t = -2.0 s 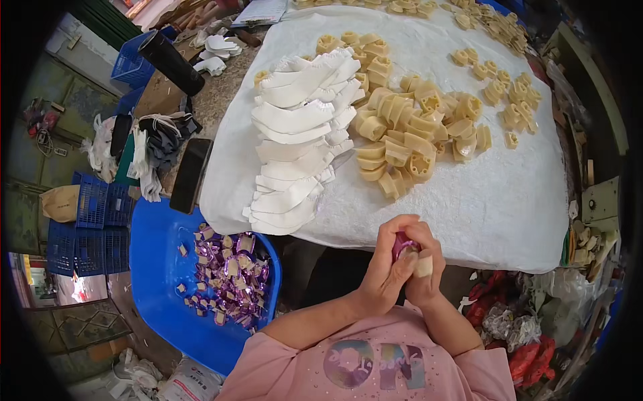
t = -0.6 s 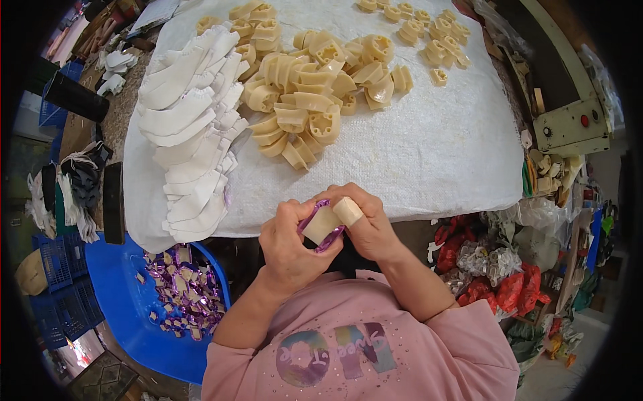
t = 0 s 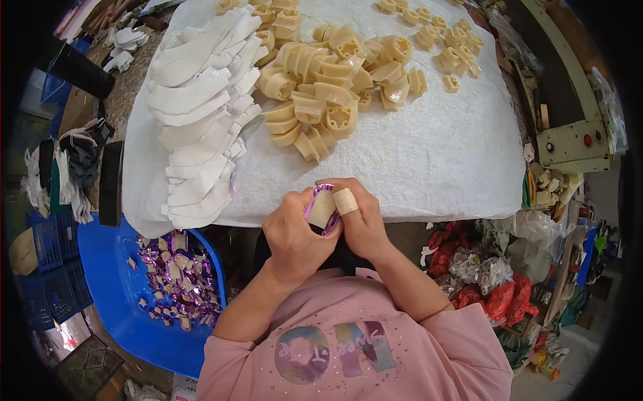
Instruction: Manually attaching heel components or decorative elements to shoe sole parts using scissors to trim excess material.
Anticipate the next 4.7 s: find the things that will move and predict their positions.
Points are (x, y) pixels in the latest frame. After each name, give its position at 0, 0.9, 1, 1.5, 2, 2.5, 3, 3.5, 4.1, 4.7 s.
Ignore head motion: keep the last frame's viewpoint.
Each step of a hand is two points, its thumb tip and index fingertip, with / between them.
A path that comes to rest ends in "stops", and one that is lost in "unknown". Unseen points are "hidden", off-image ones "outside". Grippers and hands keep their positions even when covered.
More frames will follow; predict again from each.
purple foil-covered heel: (321, 209) (224, 222) (186, 240) (183, 241) stops
white-backed purple foil strip: hidden hidden hidden hidden hidden hidden hidden (207, 169) (220, 151) (287, 169)
left hand: (336, 205)/(311, 194) (213, 237)/(204, 217) (178, 254)/(165, 237) (194, 237)/(185, 221) (212, 202)/(207, 182) (213, 202)/(207, 176) (210, 198)/(206, 183) (205, 193)/(203, 186) (205, 202)/(204, 188) (237, 217)/(242, 202)
right hand: (332, 196)/(320, 181) (268, 201)/(252, 180) (253, 195)/(235, 180) (224, 182)/(218, 179) (227, 174)/(214, 169) (227, 174)/(216, 168) (225, 177)/(216, 173) (232, 168)/(214, 155) (242, 142)/(231, 133) (323, 176)/(326, 171)

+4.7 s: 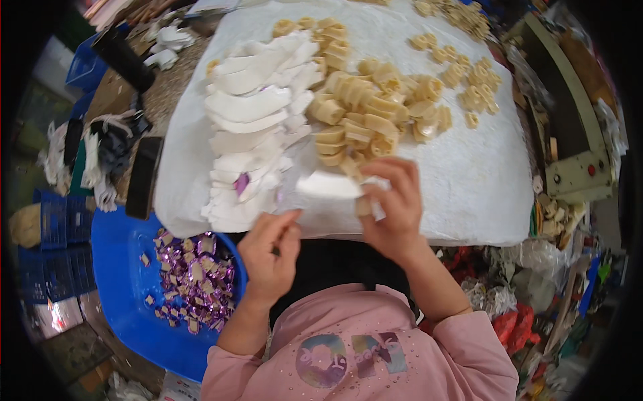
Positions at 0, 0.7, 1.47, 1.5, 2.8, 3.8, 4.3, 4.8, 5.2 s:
white-backed purple foil strip: (334, 186) (343, 194) (347, 187) (342, 185) (339, 214) (356, 223) (358, 236) (356, 244) (349, 207)
beige plastic heel block: hidden hidden (409, 198) (409, 200) (371, 236) (368, 222) (368, 232) (359, 236) (337, 225)
left hand: (281, 225)/(285, 212) (337, 195)/(358, 186) (347, 185)/(362, 173) (342, 185)/(358, 174) (340, 222)/(365, 205) (348, 229)/(354, 212) (357, 236)/(358, 225) (361, 245)/(356, 242) (326, 235)/(334, 235)
right hand: (363, 196)/(369, 191) (383, 156)/(392, 139) (410, 206)/(422, 194) (411, 210)/(420, 198) (377, 230)/(390, 227) (373, 242)/(377, 238) (371, 244)/(372, 235) (363, 252)/(366, 240) (367, 248)/(372, 229)

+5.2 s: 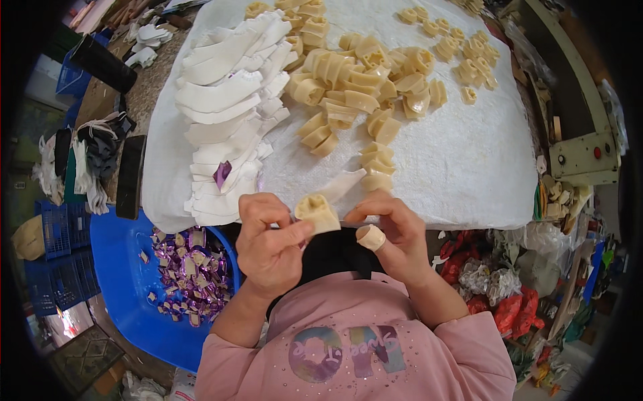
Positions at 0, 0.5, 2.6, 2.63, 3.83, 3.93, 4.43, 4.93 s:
white-backed purple foil strip: (330, 192) (345, 222) (321, 232) (324, 233) (325, 223) (319, 212) (309, 214) (321, 221)
beige plastic heel block: (316, 214) (350, 231) (336, 229) (339, 230) (329, 233) (324, 224) (321, 219) (328, 223)
left hand: (307, 224)/(312, 225) (338, 242)/(342, 242) (329, 244)/(329, 240) (330, 249)/(332, 244) (318, 231)/(318, 188) (310, 221)/(310, 183) (300, 221)/(296, 169) (331, 237)/(321, 197)
right hand: (352, 237)/(357, 215) (381, 224)/(362, 217) (351, 227)/(342, 180) (349, 236)/(338, 185) (337, 233)/(315, 212) (340, 232)/(315, 207) (337, 216)/(324, 186) (349, 207)/(336, 201)

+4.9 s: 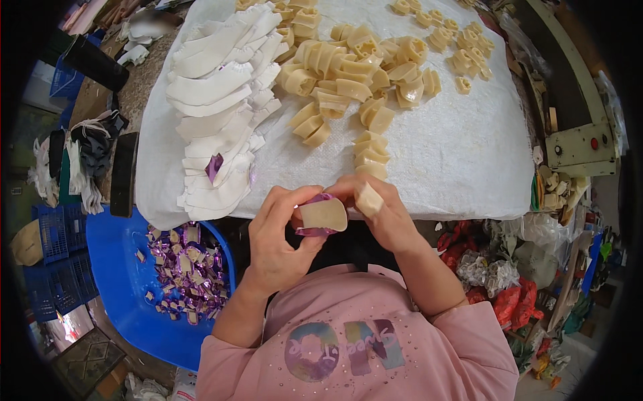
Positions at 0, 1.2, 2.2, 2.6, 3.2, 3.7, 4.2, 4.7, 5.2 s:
white-backed purple foil strip: (315, 213) (314, 212) (185, 236) (185, 236) (185, 236) (185, 236) hidden hidden hidden
beige plastic heel block: (323, 215) (316, 216) (185, 236) (185, 236) (185, 236) (185, 236) hidden hidden hidden
white-backed purple foil strip: hidden hidden hidden (219, 168) (210, 175) (207, 173) (200, 174) (164, 225) (291, 201)
white-backed purple foil strip, curled end: (215, 166) (215, 166) (215, 166) (215, 157) (201, 159) (206, 149) (231, 123) (212, 81) (212, 81)
left hand: (327, 229)/(315, 188) (334, 213)/(303, 207) (179, 251)/(156, 243) (220, 173)/(208, 163) (208, 178)/(203, 172) (203, 176)/(201, 172) (175, 191)/(177, 194) (153, 237)/(161, 210) (288, 206)/(313, 187)
right hand: (344, 197)/(331, 192) (332, 200)/(314, 191) (252, 161)/(231, 138) (247, 154)/(222, 139) (215, 158)/(194, 143) (240, 142)/(215, 141) (269, 102)/(255, 92) (256, 159)/(232, 122) (329, 213)/(337, 200)

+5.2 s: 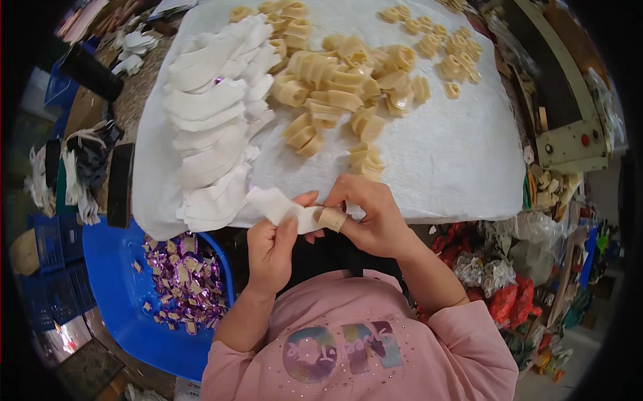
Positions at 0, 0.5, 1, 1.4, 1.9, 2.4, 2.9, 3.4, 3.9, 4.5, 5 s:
white-backed purple foil strip: (286, 210) (303, 184) (348, 159) (362, 156) (357, 151) (357, 154) (324, 171) (298, 197) (302, 202) (315, 203) (323, 202)
beige plastic heel block: (365, 152) (365, 152) (393, 142) (397, 139) (418, 134) (419, 151) (432, 153) (342, 214) (338, 213) (331, 200) (335, 199)
beige plastic heel block: (367, 164) (377, 165) (399, 152) (405, 150) (414, 135) (414, 151) stops
beige plastic heel block: (367, 175) (375, 181) (395, 162) (401, 163) (388, 152) stops
left hand: (284, 215)/(307, 195) (292, 181)/(322, 170) (352, 160)/(372, 147) (368, 159)/(376, 152) (358, 156)/(370, 151) (353, 158)/(366, 150) (322, 174)/(335, 158) (302, 207)/(325, 181) (306, 209)/(327, 184) (303, 203)/(312, 195) (317, 214)/(322, 196)
right hand: (323, 221)/(331, 208) (369, 195)/(382, 165) (403, 170)/(393, 136) (410, 163)/(403, 136) (415, 148)/(424, 132) (425, 159)/(424, 147) (437, 157)/(437, 141) (346, 213)/(350, 204) (342, 210)/(343, 200) stops

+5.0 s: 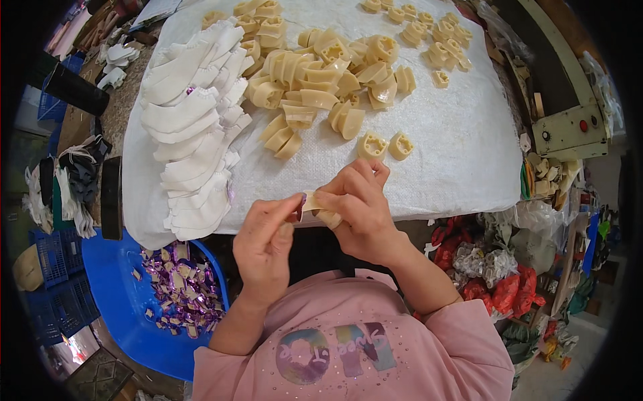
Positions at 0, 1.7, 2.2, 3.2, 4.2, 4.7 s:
white-backed purple foil strip: (300, 207) (313, 220) (312, 239) (309, 216) (305, 213) hidden
beige plastic heel block: (314, 202) (323, 228) (325, 240) (317, 220) (314, 226) (319, 237)
left hand: (295, 219)/(298, 201) (311, 238)/(312, 241) (314, 245)/(309, 249) (315, 221)/(310, 212) (309, 227)/(319, 186) (312, 248)/(314, 193)
right hand: (328, 213)/(317, 204) (353, 221)/(336, 218) (334, 234)/(322, 212) (320, 218)/(321, 208) (311, 244)/(307, 208) (312, 237)/(310, 235)

